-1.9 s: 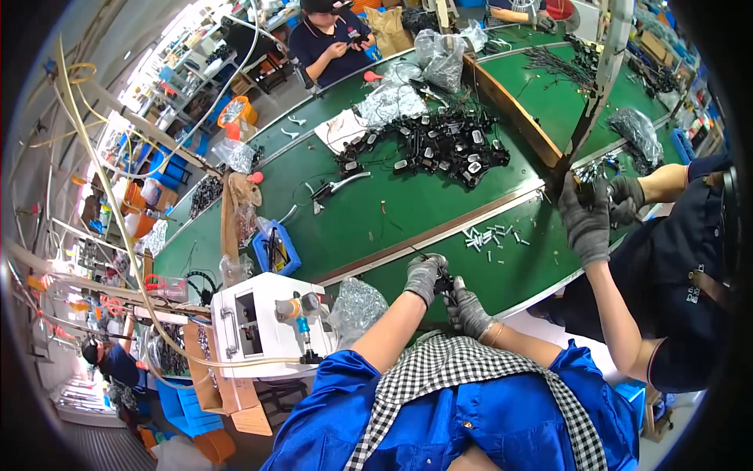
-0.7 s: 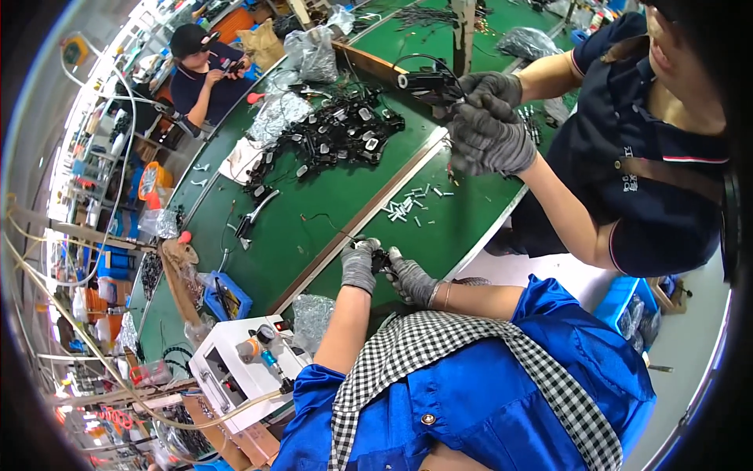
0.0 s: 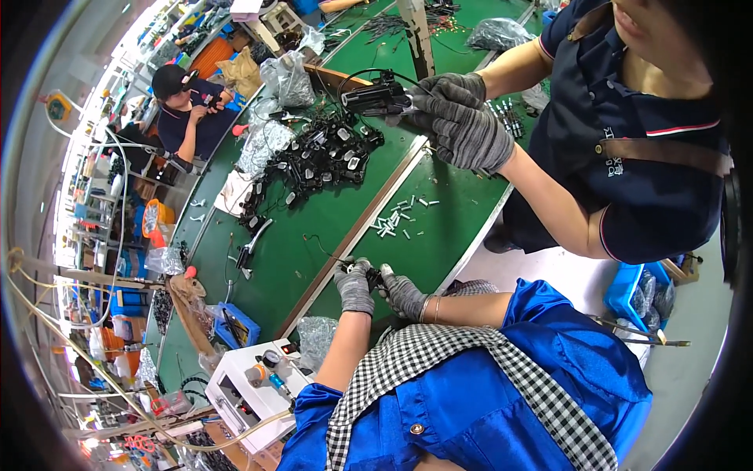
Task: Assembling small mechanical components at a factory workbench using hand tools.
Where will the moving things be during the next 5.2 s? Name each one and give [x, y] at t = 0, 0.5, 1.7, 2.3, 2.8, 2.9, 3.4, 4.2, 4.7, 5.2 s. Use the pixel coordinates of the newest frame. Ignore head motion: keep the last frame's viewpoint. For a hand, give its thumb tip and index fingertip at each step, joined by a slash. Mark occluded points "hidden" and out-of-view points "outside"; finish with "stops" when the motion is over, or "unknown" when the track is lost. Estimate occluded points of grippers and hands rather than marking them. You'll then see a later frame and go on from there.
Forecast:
black and silver brake lever assembly: [374, 279] [373, 277] [368, 278] [309, 283] [249, 247] [237, 233] [238, 227] stops
black and silver brake lever assembly: [247, 250] [247, 250] [247, 250] [247, 250] [247, 250] [247, 250] [247, 250] [247, 251] [246, 250] [227, 229]
left hand: [365, 260]/[353, 257] [365, 257]/[354, 254] [362, 253]/[346, 249] [302, 262]/[302, 265] [362, 303]/[352, 305] [366, 304]/[357, 305] [356, 293]/[349, 296] [276, 240]/[260, 239] [271, 240]/[256, 238] [250, 238]/[233, 236]
right hand: [383, 264]/[381, 292] [381, 266]/[378, 289] [375, 273]/[379, 288] [349, 290]/[360, 289] [278, 257]/[285, 255] [262, 241]/[270, 238] [297, 255]/[298, 248] [380, 289]/[379, 289] [381, 295]/[380, 294] [384, 295]/[382, 294]

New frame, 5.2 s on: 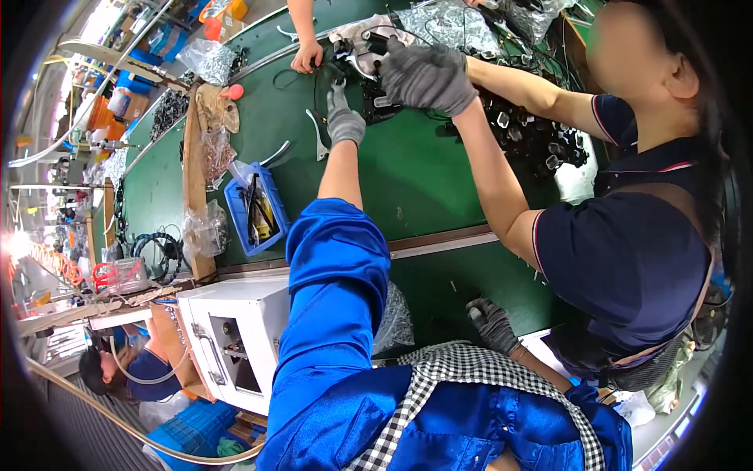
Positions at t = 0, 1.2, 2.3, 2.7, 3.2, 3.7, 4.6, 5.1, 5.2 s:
black brake housing with wire: hidden hidden [409, 203] [434, 284] [450, 334] [455, 343] [468, 343] [478, 322] [489, 324]
silver lever blade: hidden [470, 289] [476, 312] [479, 273] [482, 306] [466, 336] [468, 335] [480, 336] [489, 337]
left hand: [356, 109]/[335, 91] [422, 201]/[416, 191] [409, 190]/[396, 195] [437, 269]/[440, 268] [437, 321]/[442, 314] [465, 330]/[456, 323] [480, 331]/[475, 328] [499, 320]/[484, 314] [508, 322]/[494, 317]
right hand: [474, 312]/[472, 307] [477, 304]/[464, 315] [473, 331]/[476, 323] [466, 298]/[466, 283] [473, 330]/[461, 327] [470, 355]/[466, 337] [468, 350]/[463, 338] [477, 342]/[465, 347] [483, 343]/[473, 351]

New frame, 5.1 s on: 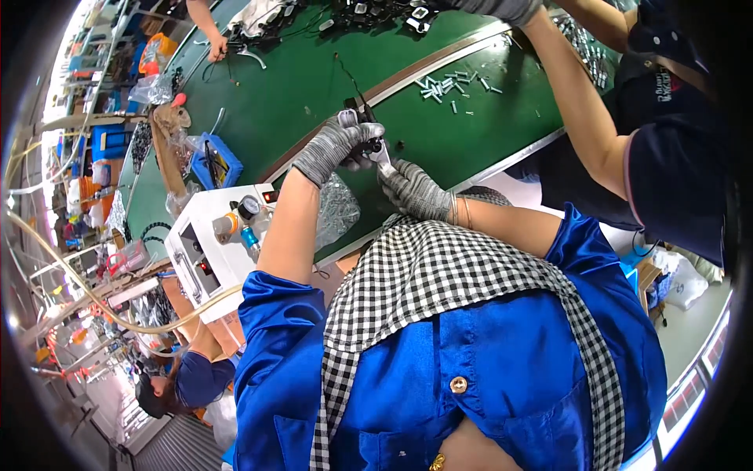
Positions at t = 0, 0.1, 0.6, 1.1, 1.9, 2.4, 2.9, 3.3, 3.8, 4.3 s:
black brake housing with wire: [367, 144] [380, 142] [391, 144] [384, 150] [367, 158] [366, 160] [363, 160] [361, 159] [364, 162] [362, 155]
silver lever blade: [384, 161] [394, 159] [403, 162] [399, 164] [386, 181] [386, 180] stops
left hand: [382, 131]/[375, 137] [393, 129]/[388, 137] [405, 132]/[399, 142] [398, 137]/[393, 143] [377, 144]/[375, 153] [379, 146]/[372, 159] [374, 146]/[368, 157] [375, 143]/[367, 156] [374, 148]/[371, 158] [371, 140]/[369, 153]
right hand: [380, 166]/[378, 180] [389, 166]/[388, 181] [398, 171]/[399, 182] [395, 171]/[398, 189] [416, 158]/[414, 151] [407, 109]/[405, 104] [404, 89]/[401, 85] [409, 90]/[407, 87] [424, 100]/[421, 97] [400, 164]/[396, 162]

